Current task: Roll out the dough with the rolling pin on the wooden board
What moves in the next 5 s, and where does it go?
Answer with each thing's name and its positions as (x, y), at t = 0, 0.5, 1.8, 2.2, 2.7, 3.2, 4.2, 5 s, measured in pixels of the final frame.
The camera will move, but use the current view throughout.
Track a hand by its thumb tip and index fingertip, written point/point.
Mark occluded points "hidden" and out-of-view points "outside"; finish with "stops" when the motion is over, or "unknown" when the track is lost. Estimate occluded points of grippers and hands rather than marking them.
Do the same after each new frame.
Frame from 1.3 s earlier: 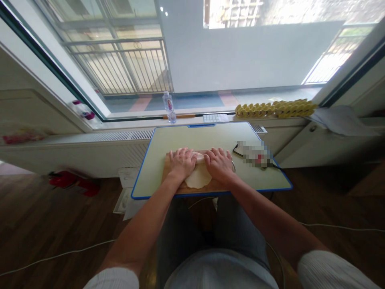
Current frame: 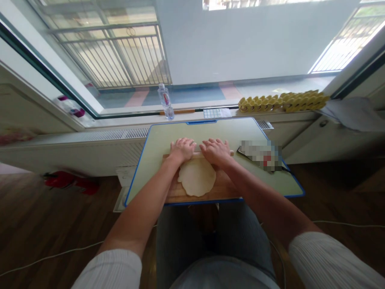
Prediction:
wooden rolling pin: (198, 155) (198, 154) (202, 169) (197, 156) (197, 152) (198, 161) (199, 163) (201, 143)
left hand: (195, 144)/(194, 142) (195, 143)/(194, 141) (196, 173)/(192, 160) (192, 152)/(190, 148) (188, 142)/(189, 142) (192, 160)/(191, 153) (198, 163)/(192, 152) (183, 161)/(180, 153)
right hand: (201, 145)/(202, 144) (203, 145)/(203, 147) (205, 173)/(211, 157) (198, 152)/(204, 144) (195, 141)/(199, 138) (198, 163)/(202, 154) (205, 158)/(208, 152) (204, 145)/(203, 143)

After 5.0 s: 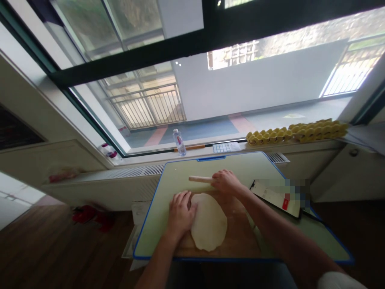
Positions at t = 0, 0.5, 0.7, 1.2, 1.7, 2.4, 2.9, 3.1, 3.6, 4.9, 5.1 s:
wooden rolling pin: (211, 181) (211, 187) (213, 187) (214, 188) (214, 188) (214, 188) (214, 188) (214, 188) (214, 188) (214, 185) (214, 184)
flat sheet of dough: (208, 221) (208, 221) (208, 221) (210, 222) (208, 221) (215, 250) (198, 217) (199, 207) (205, 217) stops
left hand: (193, 201)/(190, 192) (196, 200)/(196, 195) (198, 198)/(200, 197) (205, 197)/(204, 199) (201, 209)/(200, 207) (211, 253)/(211, 242) (190, 207)/(191, 202) (191, 219)/(194, 215) (196, 230)/(197, 220) (199, 229)/(201, 223) (197, 226)/(199, 221)
right hand: (214, 183)/(213, 181) (212, 185)/(211, 180) (212, 181)/(209, 180) (207, 204)/(201, 196) (205, 208)/(206, 209) (217, 242)/(219, 241) (212, 206)/(212, 205) (222, 208)/(216, 205) (230, 208)/(225, 204) (218, 186)/(219, 185) (217, 185)/(218, 183)

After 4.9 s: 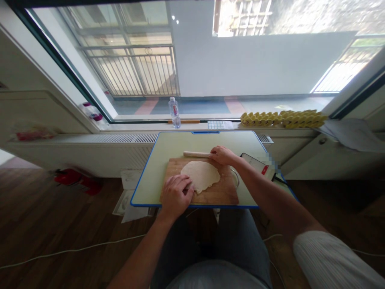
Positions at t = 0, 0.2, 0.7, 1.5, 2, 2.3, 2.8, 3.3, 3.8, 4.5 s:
wooden rolling pin: (206, 155) (206, 155) (206, 154) (199, 169) (201, 166) (201, 168) (201, 174) (202, 180) (200, 174) (202, 184)
left hand: (192, 185)/(193, 181) (190, 184)/(192, 180) (187, 182)/(189, 181) (183, 157)/(185, 156) (185, 158)/(189, 154) (186, 160)/(189, 157) (186, 164)/(188, 159) (184, 177)/(184, 166) (186, 167)/(187, 161) (184, 184)/(186, 174)
right hand: (210, 156)/(211, 156) (210, 155)/(210, 154) (209, 156)/(209, 156) (207, 173)/(207, 169) (213, 159)/(214, 155) (214, 161)/(216, 157) (214, 166)/(217, 160) (217, 182)/(221, 169) (213, 170)/(218, 162) (216, 191)/(223, 174)

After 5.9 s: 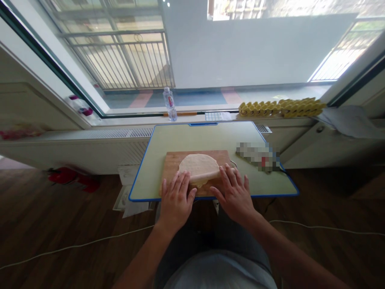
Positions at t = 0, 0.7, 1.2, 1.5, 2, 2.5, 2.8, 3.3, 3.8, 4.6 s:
wooden rolling pin: (202, 177) (197, 165) (203, 174) (204, 174) (196, 169) (204, 172) (202, 169) (200, 166) (208, 177) (205, 170)
left hand: (193, 189)/(190, 173) (190, 166)/(187, 158) (202, 193)/(197, 174) (203, 193)/(198, 175) (197, 176)/(190, 163) (206, 194)/(200, 175) (203, 182)/(197, 166) (197, 171)/(194, 160) (210, 191)/(203, 174) (201, 176)/(196, 163)
right hand: (214, 187)/(220, 167) (201, 154)/(206, 146) (211, 168)/(217, 156) (212, 169)/(218, 156) (200, 155)/(204, 147) (213, 169)/(216, 157) (208, 163)/(212, 152) (204, 158)/(208, 150) (216, 173)/(221, 160) (210, 172)/(216, 159)

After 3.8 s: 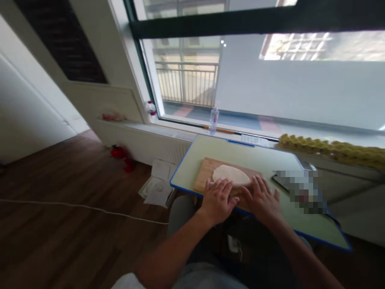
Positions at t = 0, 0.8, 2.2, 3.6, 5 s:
wooden rolling pin: (236, 187) (234, 180) (232, 169) (232, 168) (230, 166)
left hand: (238, 199)/(233, 182) (231, 184)/(226, 172) (230, 165)/(229, 161) (229, 163)/(231, 159) (227, 158)/(228, 157)
right hand: (245, 187)/(251, 177) (239, 184)/(246, 174) (236, 170)/(239, 165) (236, 170)/(235, 165) (239, 160)/(241, 158)

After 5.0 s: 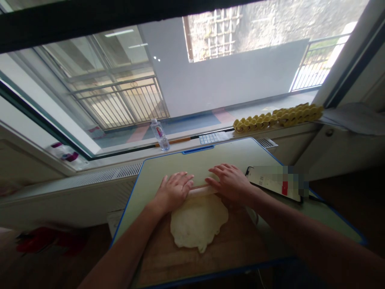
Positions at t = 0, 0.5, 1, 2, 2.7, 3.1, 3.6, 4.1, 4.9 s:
left hand: (191, 182)/(193, 177) (192, 193)/(195, 186) (189, 185)/(193, 177) (188, 182)/(191, 178) (185, 185)/(191, 182) (190, 186)/(192, 182) (193, 192)/(193, 185) (195, 202)/(196, 197) (193, 195)/(192, 195)
right hand: (206, 179)/(209, 172) (207, 191)/(205, 182) (205, 183)/(207, 171) (206, 178)/(209, 174) (209, 184)/(211, 184) (210, 189)/(209, 187) (214, 194)/(211, 188) (211, 194)/(211, 190) (211, 189)/(211, 186)

